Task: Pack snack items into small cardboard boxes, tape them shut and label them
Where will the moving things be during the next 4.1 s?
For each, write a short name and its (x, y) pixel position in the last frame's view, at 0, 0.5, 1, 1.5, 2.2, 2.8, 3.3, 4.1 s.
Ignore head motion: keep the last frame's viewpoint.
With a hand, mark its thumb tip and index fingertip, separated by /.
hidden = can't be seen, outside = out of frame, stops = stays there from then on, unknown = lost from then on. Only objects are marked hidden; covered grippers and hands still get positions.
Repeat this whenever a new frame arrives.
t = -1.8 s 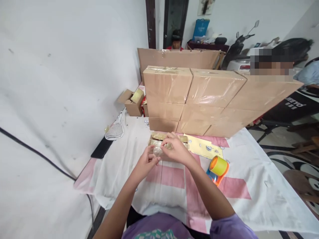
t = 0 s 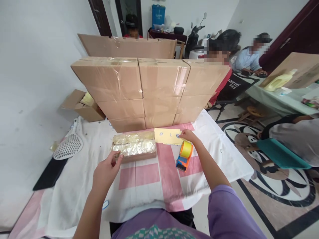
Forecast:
small white and blue label sticker: (178, 136) (180, 134) (179, 135) (181, 136) (186, 151) (183, 153) (160, 146) (153, 151)
left hand: (121, 156)/(119, 155) (121, 153)/(119, 154) (179, 133)/(180, 135) (181, 136)/(180, 136) (171, 137)/(169, 137) (172, 161)/(172, 159) (124, 143)/(120, 134) (124, 144)/(120, 136)
right hand: (180, 136)/(182, 137) (182, 133)/(182, 135) (180, 133)/(178, 134) (183, 133)/(181, 134) (187, 151)/(186, 152) (185, 151)/(183, 153) (161, 146)/(160, 148) (155, 152)/(151, 148)

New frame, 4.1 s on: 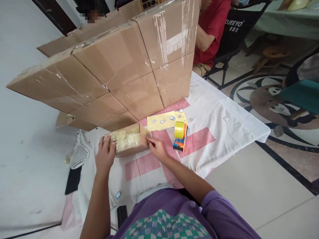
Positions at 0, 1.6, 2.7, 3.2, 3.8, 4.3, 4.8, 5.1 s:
small cardboard box with taped flaps: (129, 141) (186, 97) (202, 83) stops
small cardboard box with taped flaps: (72, 121) (72, 121) (72, 121) (71, 117) (57, 128) (116, 153) (132, 146) (109, 162)
small white and blue label sticker: (148, 140) hidden (203, 93) stops
right hand: (149, 140)/(144, 138) (196, 131)/(226, 109) (130, 111)/(133, 109) (82, 129)/(84, 115) (81, 144)/(77, 125) (133, 192)/(126, 171) (126, 196)/(113, 194) (130, 151)/(124, 145)

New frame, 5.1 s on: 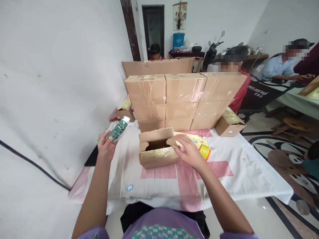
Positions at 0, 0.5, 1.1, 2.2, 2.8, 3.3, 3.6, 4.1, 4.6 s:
small cardboard box with taped flaps: (158, 149) (153, 152) (154, 153) (155, 157) (158, 154) (158, 155) (159, 155) (156, 152) (160, 151)
green snack packet: (118, 130) (151, 139) (153, 153) (151, 158) (154, 158) (155, 157) (153, 158) (160, 157) (160, 157)
left hand: (115, 136)/(112, 131) (143, 142)/(141, 137) (144, 151)/(143, 143) (135, 151)/(138, 145) (137, 153)/(140, 148) (138, 153)/(140, 148) (137, 153)/(140, 149) (137, 157)/(140, 143) (141, 163)/(143, 150)
right hand: (174, 148)/(171, 142) (168, 166)/(164, 168) (158, 161)/(156, 153) (156, 166)/(154, 156) (160, 161)/(158, 156) (161, 160)/(159, 155) (160, 160)/(157, 155) (162, 147)/(160, 145) (178, 144)/(179, 135)

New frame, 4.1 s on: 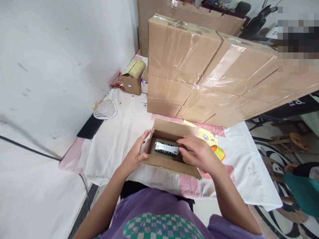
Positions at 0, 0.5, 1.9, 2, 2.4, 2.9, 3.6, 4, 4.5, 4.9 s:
orange and blue tape dispenser with yellow roll: (217, 154) (217, 154) (217, 154) (217, 154) (217, 154) (217, 154) (211, 163) (209, 170) (210, 166) (211, 166)
left hand: (147, 152)/(150, 132) (149, 158)/(154, 141) (173, 157)/(176, 145) (174, 158)/(176, 146) (175, 159)/(178, 150) (177, 163)/(181, 152) (199, 185)/(199, 174) (207, 173)/(202, 175) (215, 178)/(211, 177) (216, 189)/(208, 189)
right hand: (181, 148)/(177, 143) (197, 145)/(200, 133) (199, 160)/(186, 151) (200, 161)/(187, 152) (203, 164)/(190, 155) (201, 164)/(189, 154) (214, 166)/(209, 164) (218, 171)/(211, 173) (220, 169)/(212, 170) (224, 168)/(214, 167)

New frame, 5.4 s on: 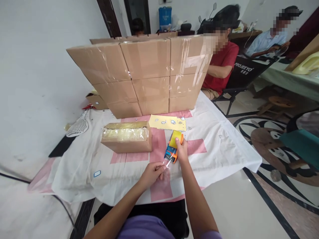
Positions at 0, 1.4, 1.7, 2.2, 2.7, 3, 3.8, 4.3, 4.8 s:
orange and blue tape dispenser with yellow roll: (173, 147) (173, 148) (173, 148) (161, 151) (154, 144) (157, 142) (163, 145) (161, 143) (162, 143)
strip of clear tape: (166, 164) (167, 174) (166, 171) (153, 174) (146, 163) (149, 164) (154, 165) (153, 161) (150, 163)
left hand: (167, 166)/(165, 173) (165, 171)/(166, 177) (164, 171)/(165, 177) (152, 168)/(152, 174) (144, 158)/(145, 164) (148, 156)/(149, 160) (156, 159)/(156, 163) (155, 157)/(153, 160) (153, 155)/(153, 160)
right hand: (175, 137)/(174, 138) (172, 141)/(173, 141) (172, 140)/(173, 139) (159, 138)/(160, 137) (148, 126)/(152, 129) (154, 125)/(157, 127) (163, 129)/(165, 131) (160, 128)/(162, 130) (163, 127)/(164, 129)

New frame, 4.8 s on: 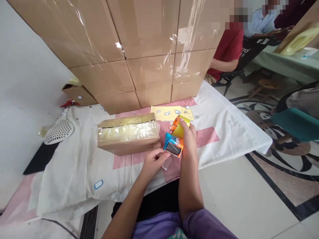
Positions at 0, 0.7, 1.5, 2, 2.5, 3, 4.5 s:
orange and blue tape dispenser with yellow roll: (176, 136) (177, 133) (174, 135) (174, 135) (173, 135) (173, 136) (173, 141)
strip of clear tape: (167, 161) (168, 153) (167, 157) (165, 157) (168, 157) (167, 161) (116, 182)
left hand: (169, 152)/(168, 158) (169, 148)/(167, 155) (169, 152)/(168, 158) (165, 151)/(169, 156) (171, 156)/(169, 157) (171, 154)/(169, 156) (115, 184)/(116, 161)
right hand: (179, 117)/(177, 120) (181, 116)/(179, 121) (177, 118)/(174, 121) (176, 118)/(173, 122) (175, 118)/(173, 123) (174, 118)/(172, 123) (116, 177)/(115, 182)

